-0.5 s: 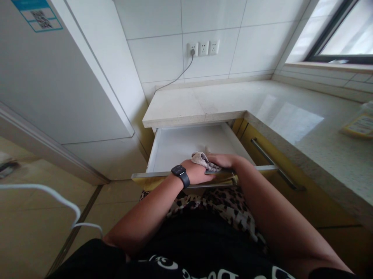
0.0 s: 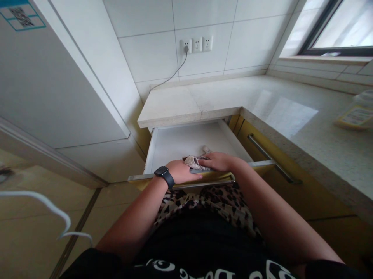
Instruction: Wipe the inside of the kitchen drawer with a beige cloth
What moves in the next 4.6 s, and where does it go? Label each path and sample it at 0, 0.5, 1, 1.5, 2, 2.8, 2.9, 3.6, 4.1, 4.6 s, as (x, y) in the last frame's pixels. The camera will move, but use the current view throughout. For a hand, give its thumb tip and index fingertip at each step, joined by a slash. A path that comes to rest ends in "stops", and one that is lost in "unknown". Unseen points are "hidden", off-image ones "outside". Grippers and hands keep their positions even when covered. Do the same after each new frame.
left hand: (203, 177)/(197, 163) (203, 176)/(193, 168) stops

